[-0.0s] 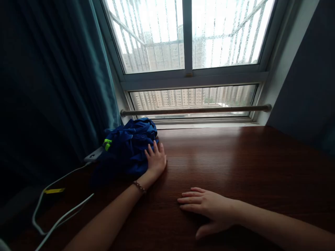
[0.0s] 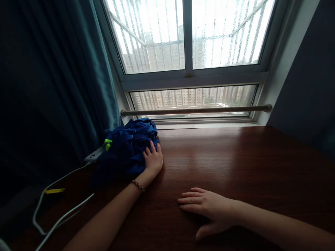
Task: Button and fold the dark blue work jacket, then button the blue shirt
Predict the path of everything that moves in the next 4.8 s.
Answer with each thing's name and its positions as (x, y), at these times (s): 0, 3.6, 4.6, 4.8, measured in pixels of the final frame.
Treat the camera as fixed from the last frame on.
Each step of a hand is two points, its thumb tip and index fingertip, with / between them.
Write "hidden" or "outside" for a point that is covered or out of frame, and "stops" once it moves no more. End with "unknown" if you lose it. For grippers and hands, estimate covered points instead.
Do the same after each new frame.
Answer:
dark blue work jacket with neon stripes: (131, 148) (185, 180) (229, 187) (230, 192)
left hand: (162, 154)/(160, 145) (149, 138)/(142, 135) (189, 149)/(187, 143) (210, 243)/(209, 202)
right hand: (204, 245)/(180, 208) (226, 163)/(226, 153) (328, 202)/(317, 197) (270, 196)/(260, 172)

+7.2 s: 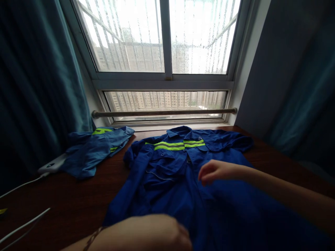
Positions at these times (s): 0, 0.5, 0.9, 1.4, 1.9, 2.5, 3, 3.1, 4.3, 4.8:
dark blue work jacket with neon stripes: (193, 188) (185, 184) (185, 182) stops
right hand: (204, 182)/(200, 183) (182, 156)/(184, 151) (183, 148)/(183, 144) (185, 148)/(184, 144) (183, 155)/(181, 155) (187, 157)/(188, 156) (193, 144)/(192, 144) (191, 145)/(189, 145) (187, 152)/(182, 149) (187, 154)/(183, 150)

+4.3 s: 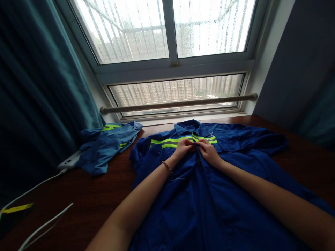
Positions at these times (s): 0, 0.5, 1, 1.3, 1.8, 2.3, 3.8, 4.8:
dark blue work jacket with neon stripes: (202, 181) (202, 181) (201, 181) (201, 181) (201, 182) (201, 187) (206, 186) (194, 174)
left hand: (197, 146)/(193, 145) (197, 145)/(194, 146) (195, 144)/(190, 144) (195, 145)/(189, 141) (195, 148)/(191, 144) (172, 191)/(169, 183) (206, 183)/(200, 174) (187, 157)/(184, 156)
right hand: (200, 147)/(194, 144) (200, 149)/(195, 145) (201, 149)/(195, 147) (201, 150)/(194, 145) (197, 152)/(198, 149) (213, 181)/(209, 177) (206, 167)/(208, 168) (188, 159)/(191, 156)

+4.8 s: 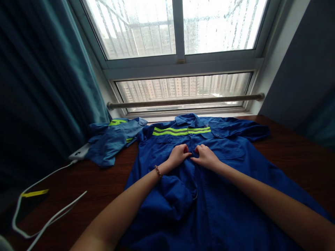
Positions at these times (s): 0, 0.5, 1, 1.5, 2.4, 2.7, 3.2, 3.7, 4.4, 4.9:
left hand: (192, 154)/(188, 153) (194, 154)/(193, 153) (192, 155)/(198, 151) (194, 154)/(195, 148) (195, 149)/(194, 150) (194, 147)/(192, 150) (194, 148)/(189, 148) (194, 149)/(192, 143) (192, 156)/(191, 152) (131, 209)/(138, 200)
right hand: (193, 156)/(196, 153) (198, 149)/(198, 151) (199, 145)/(201, 146) (197, 145)/(200, 146) (196, 151)/(195, 149) (195, 150)/(195, 147) (196, 146)/(196, 149) (195, 143)/(196, 145) (198, 167)/(198, 162) (196, 165)/(196, 163)

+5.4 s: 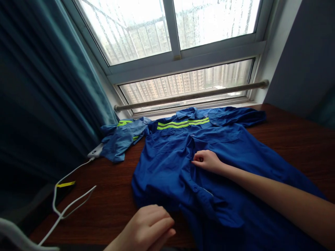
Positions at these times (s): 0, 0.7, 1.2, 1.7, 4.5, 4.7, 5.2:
dark blue work jacket with neon stripes: (198, 166) (197, 166) (198, 166) (202, 166) (200, 164) (198, 160) (203, 155)
left hand: (171, 228)/(180, 223) (158, 241)/(176, 242) (186, 198)/(190, 196) (176, 185)/(179, 182) (172, 224)/(181, 230) (171, 161)/(178, 159) (189, 145)/(192, 138)
right hand: (193, 162)/(195, 163) (194, 163)/(193, 160) (211, 159)/(209, 159) (206, 156)/(210, 157) (198, 144)/(199, 149) (195, 142)/(197, 146) (207, 139)/(210, 146)

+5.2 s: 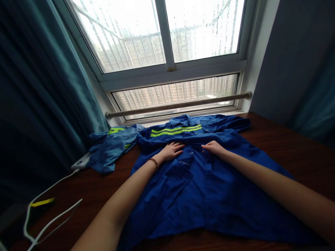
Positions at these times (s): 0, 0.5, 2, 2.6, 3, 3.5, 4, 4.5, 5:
left hand: (183, 152)/(186, 146) (194, 154)/(194, 152) (193, 149)/(189, 151) (192, 153)/(187, 147) (193, 154)/(189, 148) (189, 155)/(187, 147) (191, 155)/(188, 147) (192, 150)/(190, 147) (186, 185)/(187, 184)
right hand: (200, 146)/(203, 152) (196, 148)/(193, 147) (193, 152)/(193, 151) (192, 149)/(194, 151) (194, 149)/(195, 153) (193, 153)/(193, 155) (192, 150)/(194, 155) (193, 148)/(197, 153) (217, 209)/(211, 207)

